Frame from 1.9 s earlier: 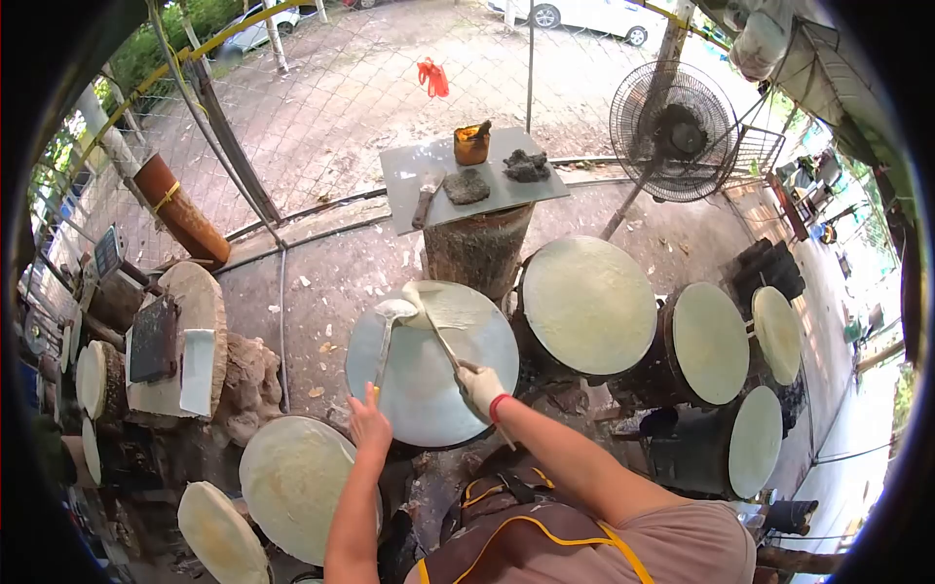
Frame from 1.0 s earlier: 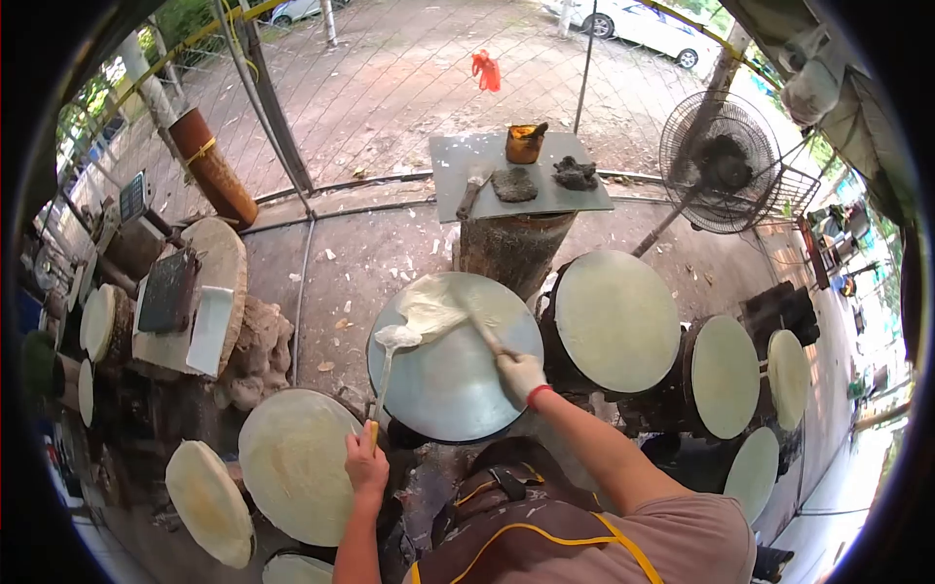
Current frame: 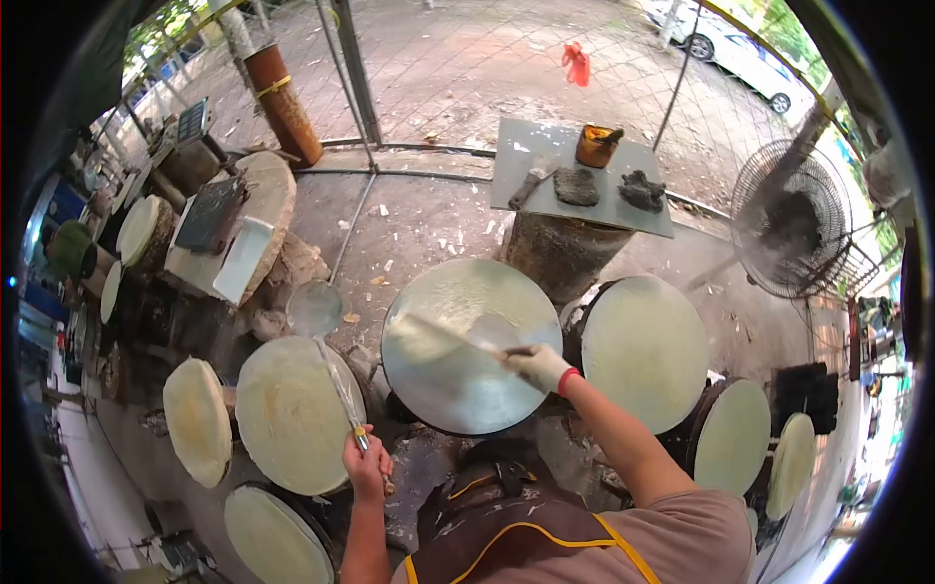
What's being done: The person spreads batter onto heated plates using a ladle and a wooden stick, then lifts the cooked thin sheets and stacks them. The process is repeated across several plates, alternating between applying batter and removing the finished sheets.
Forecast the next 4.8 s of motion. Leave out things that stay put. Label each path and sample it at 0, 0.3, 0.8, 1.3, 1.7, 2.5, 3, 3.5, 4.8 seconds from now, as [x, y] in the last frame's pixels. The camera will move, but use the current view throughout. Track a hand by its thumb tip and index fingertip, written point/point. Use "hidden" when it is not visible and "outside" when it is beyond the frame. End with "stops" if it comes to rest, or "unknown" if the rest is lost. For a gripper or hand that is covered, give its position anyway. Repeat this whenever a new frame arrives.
long-handled metal ladle: [332, 368] [326, 410] [335, 465] [374, 494] [384, 504] [320, 548] [345, 553] [454, 547] [466, 509]
flat wooden spreading stick: [482, 346] [476, 359] [481, 318] [499, 357] [514, 393] [420, 453] [492, 451] [544, 447] [548, 384]
left hand: [375, 438]/[369, 426] [382, 468]/[375, 458] [393, 509]/[386, 500] [432, 533]/[423, 524] [430, 548]/[426, 536] outside outside outside [476, 560]/[476, 552]
right hand: [509, 360]/[506, 358] [509, 362]/[503, 361] [507, 328]/[503, 333] [521, 354]/[516, 357] [550, 394]/[542, 392] [420, 476]/[427, 466] [485, 470]/[485, 461] [555, 464]/[554, 458] [553, 400]/[548, 391]

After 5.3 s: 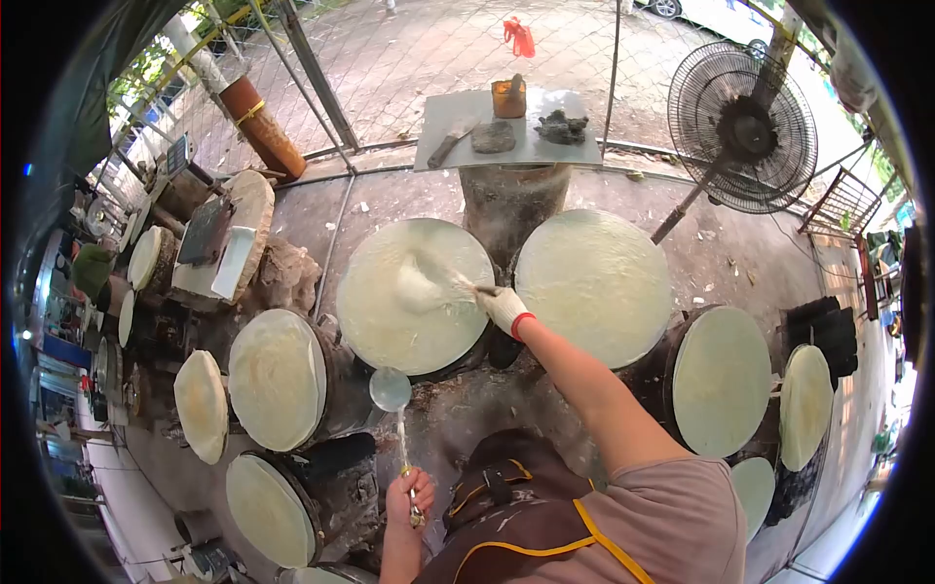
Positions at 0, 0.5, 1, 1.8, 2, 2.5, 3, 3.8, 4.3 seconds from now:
long-handled metal ladle: [400, 429] [412, 360] [362, 410] outside outside outside [253, 564] outside outside
flat wooden spreading stick: [470, 286] [459, 367] [419, 392] [255, 468] [233, 487] [245, 364] [309, 338] [124, 431] [196, 446]
thin round pale cooked sheet: [269, 510] [269, 510] [269, 510] [270, 514] [255, 521] [245, 418] [282, 381] [211, 442] [192, 407]
thin round browned cooked sheet: [276, 378] [276, 378] [276, 378] [276, 378] [276, 378] [276, 378] [250, 403] [209, 444] [191, 409]
left hand: [408, 470]/[412, 477] [450, 393]/[443, 395] [381, 464]/[382, 459] outside outside outside [269, 583]/[270, 582] outside outside
right hand: [475, 294]/[472, 290] [474, 381]/[471, 376] [456, 400]/[449, 389] [264, 483]/[273, 474] [239, 503]/[245, 497] [250, 389]/[258, 388] [308, 355]/[321, 349] [144, 428]/[144, 419] [197, 432]/[196, 429]

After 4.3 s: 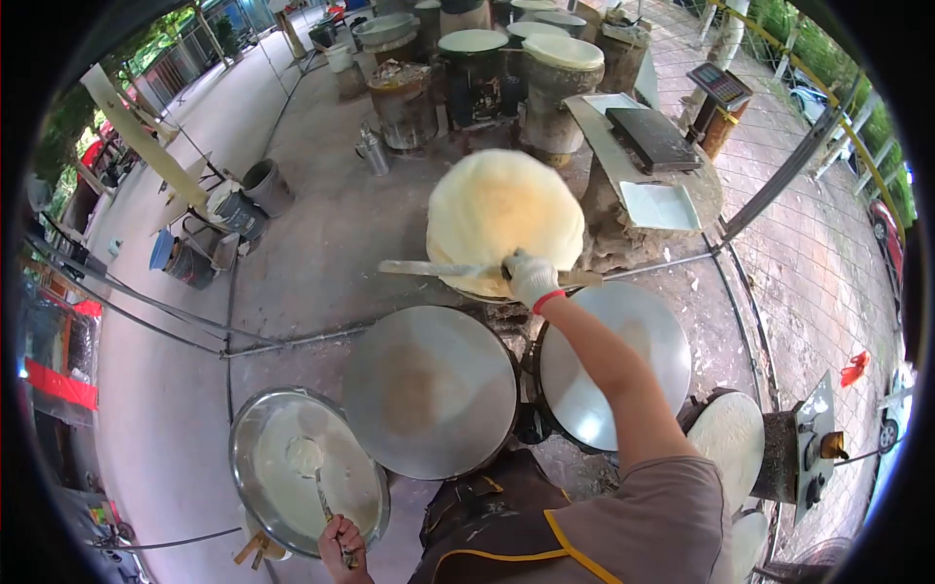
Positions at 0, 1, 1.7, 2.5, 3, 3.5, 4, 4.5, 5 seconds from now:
long-handled metal ladle: [320, 492] [302, 511] [133, 477] [505, 533] [685, 409] [649, 336] [618, 315] [585, 320] [566, 345]
flat wooden spreading stick: [482, 272] [348, 486] [192, 499] [577, 529] [680, 451] [663, 407] [646, 393] [662, 395] [635, 366]
left hand: [336, 518]/[335, 534] [321, 540]/[323, 540] [174, 521]/[175, 522] [494, 555]/[477, 568] [655, 462]/[651, 458] [608, 372]/[610, 364] [581, 349]/[578, 338] [519, 354]/[543, 329] [497, 396]/[520, 367]
right hand: [510, 273]/[510, 267] [349, 487]/[357, 484] [198, 507]/[202, 506] [600, 553]/[597, 534] [674, 469]/[677, 456] [657, 429]/[656, 424] [640, 407]/[643, 405] [665, 404]/[663, 397] [638, 381]/[636, 373]

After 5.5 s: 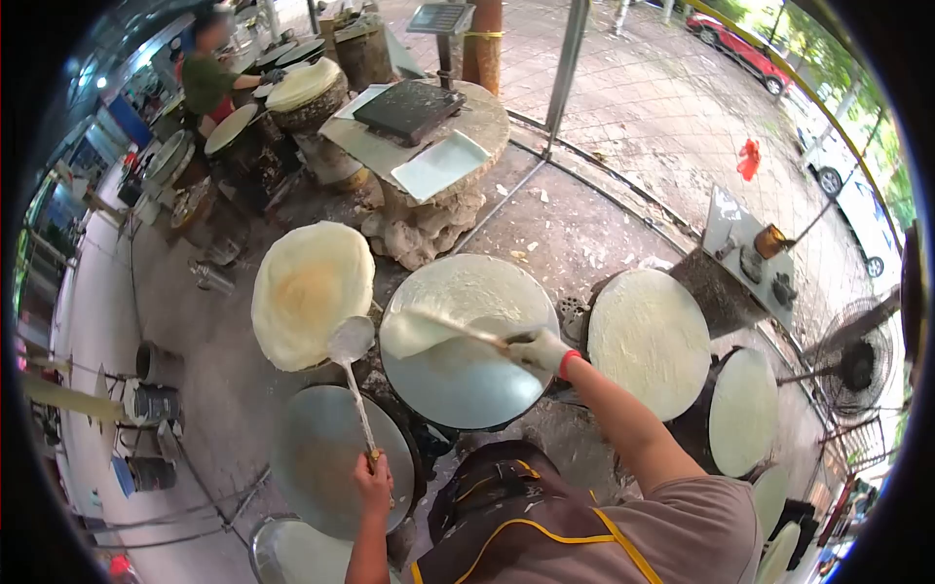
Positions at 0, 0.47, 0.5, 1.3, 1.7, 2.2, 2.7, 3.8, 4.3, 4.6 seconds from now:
long-handled metal ladle: [355, 390] [366, 413] [370, 417] [456, 442] [445, 456] [307, 517] [313, 549] [473, 535] [450, 523] [441, 524]
flat wooden spreading stick: [489, 339] [497, 313] [491, 318] [512, 358] [523, 398] [452, 443] [455, 447] [540, 443] [538, 399] [547, 394]
left hand: [382, 454]/[382, 452] [410, 465]/[410, 468] [413, 464]/[412, 469] [487, 510]/[476, 508] [467, 525]/[454, 519] [355, 581]/[354, 576] outside [491, 583]/[492, 573] [465, 577]/[469, 564] [461, 573]/[464, 560]
right hand: [506, 348]/[505, 345] [499, 327]/[498, 333] [492, 327]/[493, 334] [527, 358]/[523, 362] [545, 403]/[539, 403] [447, 456]/[449, 447] [450, 459]/[457, 452] [560, 453]/[559, 446] [547, 414]/[543, 400] [552, 402]/[547, 393]

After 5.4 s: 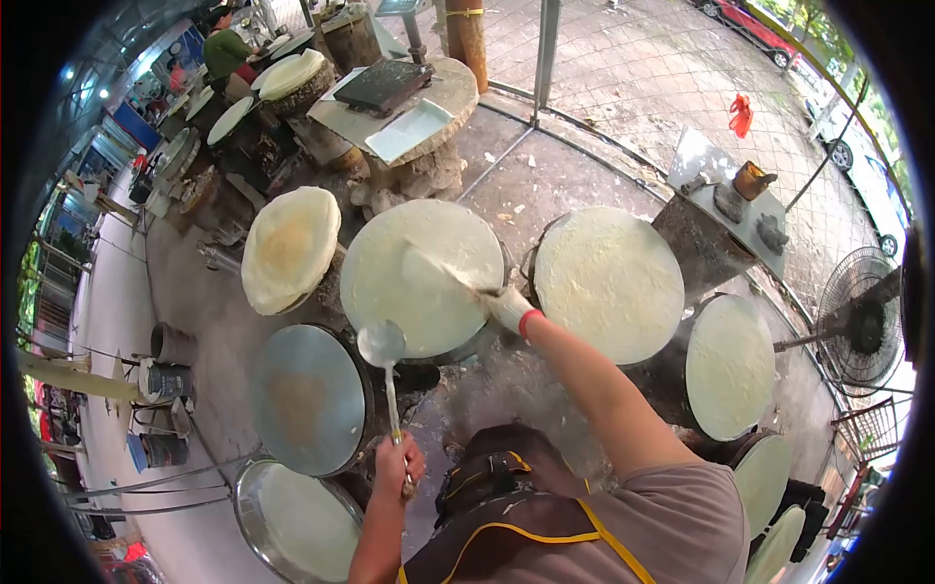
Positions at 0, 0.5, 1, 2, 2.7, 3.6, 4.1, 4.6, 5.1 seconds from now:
long-handled metal ladle: [390, 387] [394, 343] [343, 409] [264, 389] [245, 417] [245, 463] [273, 527] [291, 547] [311, 556]
flat wooden spreading stick: [479, 293] [467, 345] [457, 347] [347, 392] [306, 402] [290, 404] [290, 392] [290, 423] [308, 410]
left hand: [408, 437]/[409, 442] [414, 375]/[413, 377] [365, 463]/[367, 458] [278, 431]/[269, 422] [258, 466]/[243, 444] [280, 510]/[266, 500] [303, 538]/[302, 535] [323, 558]/[321, 554] [343, 566]/[342, 563]
right hand: [481, 297]/[478, 294] [479, 358]/[476, 348] [473, 367]/[468, 355] [347, 405]/[354, 399] [309, 414]/[317, 407] [302, 408]/[301, 406] [295, 390]/[296, 392] [299, 407]/[305, 408] [313, 394]/[320, 397]

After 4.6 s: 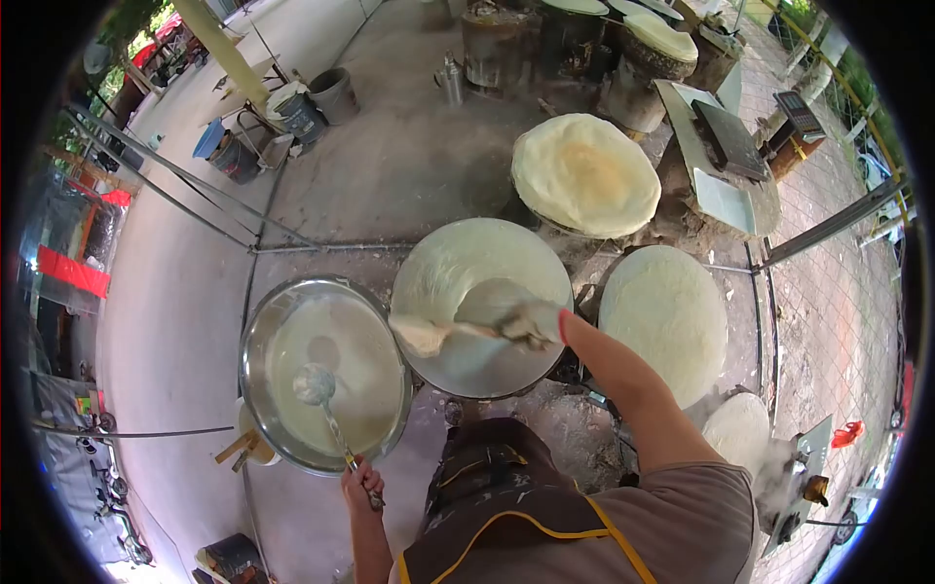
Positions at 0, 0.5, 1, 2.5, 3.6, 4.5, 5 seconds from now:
long-handled metal ladle: [332, 423] [348, 450] [314, 441] [359, 466] [392, 442] [441, 462] [432, 418]
flat wooden spreading stick: [479, 331] [512, 341] [506, 411] [522, 413] [561, 387] [558, 341] [527, 386]
left hand: [362, 465]/[360, 456] [377, 489]/[374, 480] [320, 480]/[328, 472] [360, 521]/[369, 507] [387, 501]/[393, 486] [445, 513]/[441, 503] [439, 462]/[435, 469]
right hand: [511, 333]/[508, 336] [537, 339]/[533, 342] [500, 434]/[499, 426] [516, 436]/[518, 426] [544, 405]/[550, 388] [551, 360]/[549, 346] [535, 406]/[533, 391]

